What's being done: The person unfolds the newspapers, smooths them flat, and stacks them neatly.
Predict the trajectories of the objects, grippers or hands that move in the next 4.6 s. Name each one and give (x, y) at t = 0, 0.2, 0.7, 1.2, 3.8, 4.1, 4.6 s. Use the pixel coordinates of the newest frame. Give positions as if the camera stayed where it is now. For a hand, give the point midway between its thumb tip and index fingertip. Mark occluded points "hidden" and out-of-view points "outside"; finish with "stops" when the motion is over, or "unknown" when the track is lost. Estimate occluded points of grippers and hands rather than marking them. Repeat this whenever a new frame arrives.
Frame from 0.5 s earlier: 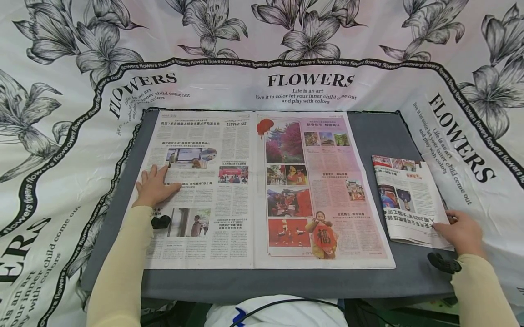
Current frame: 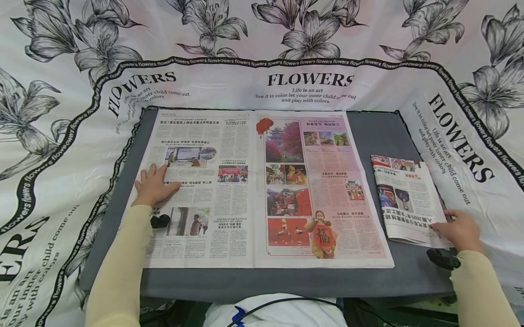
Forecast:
folded newspaper with city skyline photo: (409, 200) (408, 200) (408, 200) (407, 200) hidden (390, 175) (320, 169)

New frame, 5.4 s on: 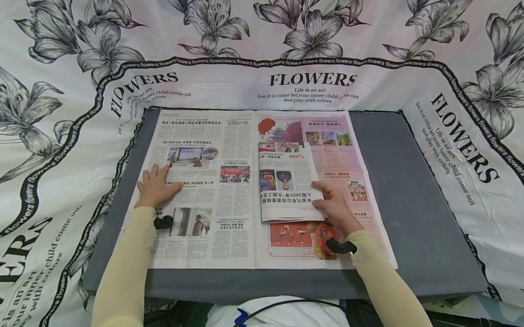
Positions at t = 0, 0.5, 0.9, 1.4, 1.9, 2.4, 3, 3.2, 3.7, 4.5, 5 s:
left hand: (180, 174) (180, 173) (186, 172) (286, 197) (307, 214) (306, 215) (307, 214) (309, 214) (323, 208) (316, 194) (300, 187)
right hand: (316, 191) (317, 190) (317, 189) (321, 183) (324, 181) (326, 182) (324, 183) (324, 183) (324, 184) (324, 184) (319, 191)

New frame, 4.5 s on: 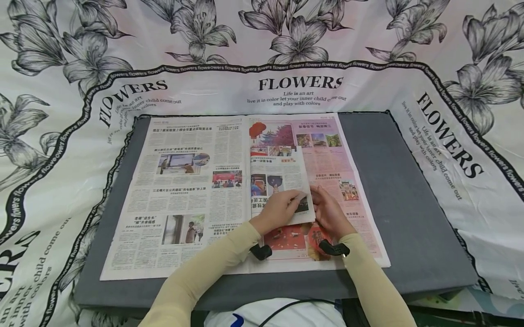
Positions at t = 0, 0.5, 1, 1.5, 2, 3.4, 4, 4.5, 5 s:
folded newspaper with city skyline photo: (279, 183) (280, 182) (277, 181) (264, 181) (253, 181) (250, 184) (250, 184) (248, 181) (246, 179)
left hand: (307, 195) (290, 189) (264, 182) (229, 185) (208, 195) (193, 206) (200, 202) (220, 201) (240, 203)
right hand: (315, 185) (310, 192) (310, 192) (309, 193) (310, 193) (309, 191) (307, 193) (304, 194) (294, 198)

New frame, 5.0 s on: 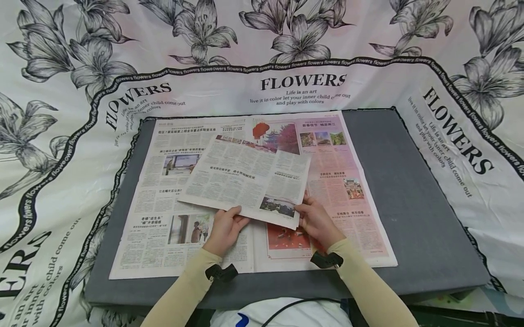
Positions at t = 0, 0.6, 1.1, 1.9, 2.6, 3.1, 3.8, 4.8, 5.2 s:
folded newspaper with city skyline photo: (249, 179) (251, 183) (254, 196) (260, 188) (260, 175) stops
left hand: (244, 202) (248, 206) (237, 210) (225, 193) (223, 197) (221, 196) (223, 199) (225, 200) (229, 201)
right hand: (298, 197) (299, 197) (318, 184) (310, 199) (306, 197) (301, 197) (311, 180) (234, 205) (230, 206)

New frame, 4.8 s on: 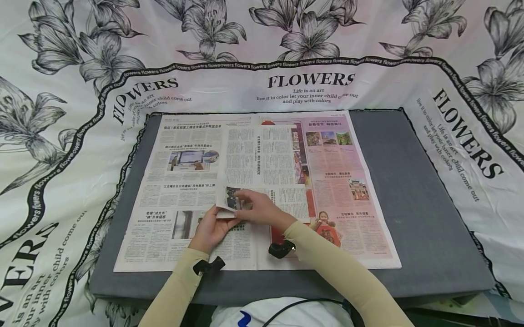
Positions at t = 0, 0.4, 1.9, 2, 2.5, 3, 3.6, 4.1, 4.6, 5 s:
folded newspaper with city skyline photo: (263, 173) (263, 173) (268, 170) (271, 170) (295, 169) (306, 167) (309, 167) (309, 169) (308, 169) (305, 172)
right hand: (239, 203) (235, 204) (296, 159) (304, 157) (352, 158) (382, 166) (398, 182) (395, 199) (393, 202) (394, 197)

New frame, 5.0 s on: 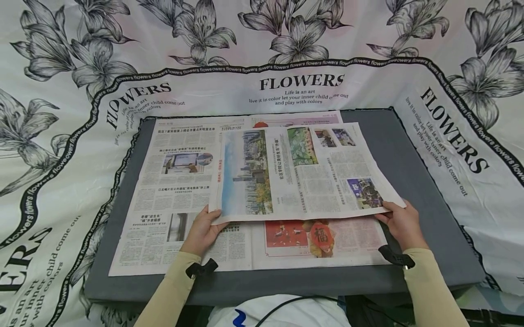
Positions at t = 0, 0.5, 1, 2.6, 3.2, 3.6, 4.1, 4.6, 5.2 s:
folded newspaper with city skyline photo: (297, 172) (279, 172) (275, 171) (268, 196) (267, 191) (265, 189) (263, 187) (270, 184) (265, 180)
left hand: (223, 203) (194, 187) (218, 196) (228, 215) (220, 196) (213, 187) (208, 184) (213, 204) (210, 209)
right hand: (385, 194) (373, 194) (348, 201) (363, 181) (343, 190) (321, 181) (314, 180) (323, 182) (318, 181)

